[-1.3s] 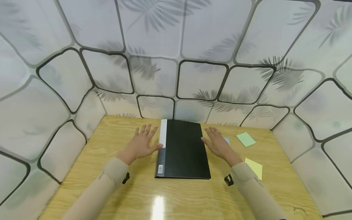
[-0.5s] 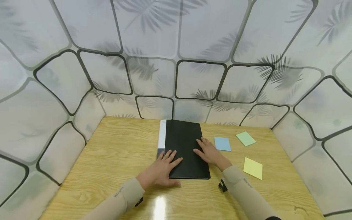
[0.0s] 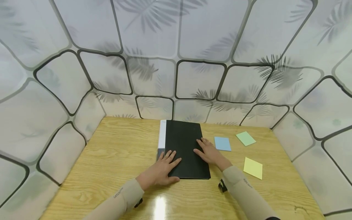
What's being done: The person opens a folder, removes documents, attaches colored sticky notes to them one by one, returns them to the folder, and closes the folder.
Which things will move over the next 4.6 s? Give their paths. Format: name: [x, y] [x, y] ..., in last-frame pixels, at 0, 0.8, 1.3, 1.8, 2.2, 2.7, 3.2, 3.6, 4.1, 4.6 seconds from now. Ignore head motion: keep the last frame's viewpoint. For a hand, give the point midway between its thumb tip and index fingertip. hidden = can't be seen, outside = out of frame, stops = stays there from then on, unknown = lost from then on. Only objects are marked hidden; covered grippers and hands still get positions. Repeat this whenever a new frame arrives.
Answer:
black folder: [183, 149] [184, 148] [184, 145] [181, 142] [176, 141] [169, 140] [160, 144] [157, 146] [153, 144] [152, 146]
left hand: [181, 168] [180, 165] [178, 163] [172, 162] [167, 162] [160, 161] [155, 161] [152, 161] [147, 163] [142, 169]
right hand: [196, 144] [199, 140] [200, 127] [194, 119] [188, 116] [194, 122] [196, 140] [195, 145] unknown

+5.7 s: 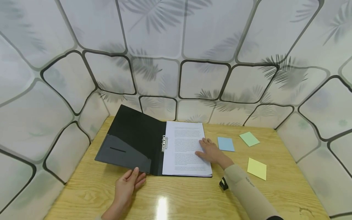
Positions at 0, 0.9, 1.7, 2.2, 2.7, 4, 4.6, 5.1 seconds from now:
left hand: [140, 169] [143, 172] [153, 151] [162, 143] [163, 143] [163, 140] [164, 135] [162, 134]

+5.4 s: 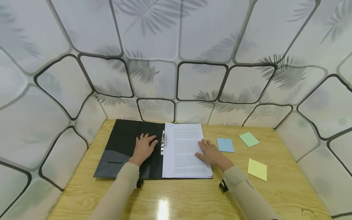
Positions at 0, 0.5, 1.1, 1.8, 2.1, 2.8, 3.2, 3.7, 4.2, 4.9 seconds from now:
black folder: [156, 150] [156, 150] [155, 149] [154, 149] [154, 149] [146, 148] [133, 147] [124, 146] [114, 145] [113, 146]
left hand: [156, 138] [127, 139] [107, 147] [107, 148] [107, 145] [100, 135] [88, 129] [83, 124] [76, 122] [72, 119]

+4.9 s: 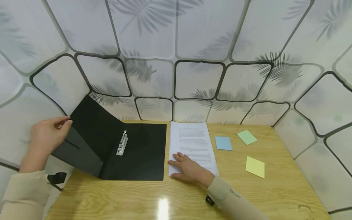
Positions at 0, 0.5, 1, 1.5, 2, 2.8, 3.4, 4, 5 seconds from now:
blue sticky note pad: [223, 143] [223, 143] [223, 143] [223, 143] [222, 142] [222, 142] [221, 142] [218, 141] [188, 152]
left hand: [70, 119] [78, 121] [127, 133] [162, 152] [172, 160] unknown

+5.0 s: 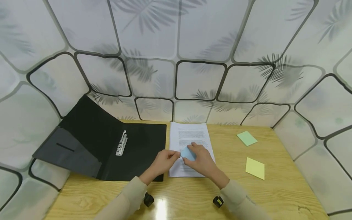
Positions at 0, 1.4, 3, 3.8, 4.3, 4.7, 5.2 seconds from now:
blue sticky note pad: [189, 153] [176, 161] [158, 175] [112, 196] stops
single blue sticky note: hidden [176, 157] [189, 140] [193, 141] [191, 141] [191, 142] [189, 144]
left hand: [181, 154] [172, 151] [153, 170] [108, 190] [103, 187] [105, 183] [146, 158]
right hand: [186, 152] [183, 160] [195, 144] [199, 145] [198, 145] [197, 146] [195, 147]

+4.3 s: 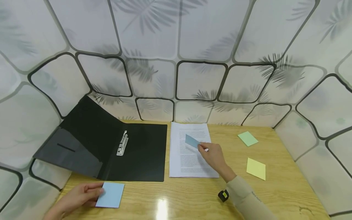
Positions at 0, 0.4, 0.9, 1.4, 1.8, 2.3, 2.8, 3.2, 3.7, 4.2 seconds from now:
single blue sticky note: [192, 141] [191, 142] [190, 144] [186, 147] [182, 152] [183, 154] stops
left hand: [104, 187] [106, 183] [147, 159] [173, 149] [176, 151] [177, 151] [179, 150] [180, 154] stops
right hand: [198, 145] [198, 146] [196, 147] [192, 149] [188, 153] [189, 146] [189, 146] [188, 149] [188, 147] [187, 153]

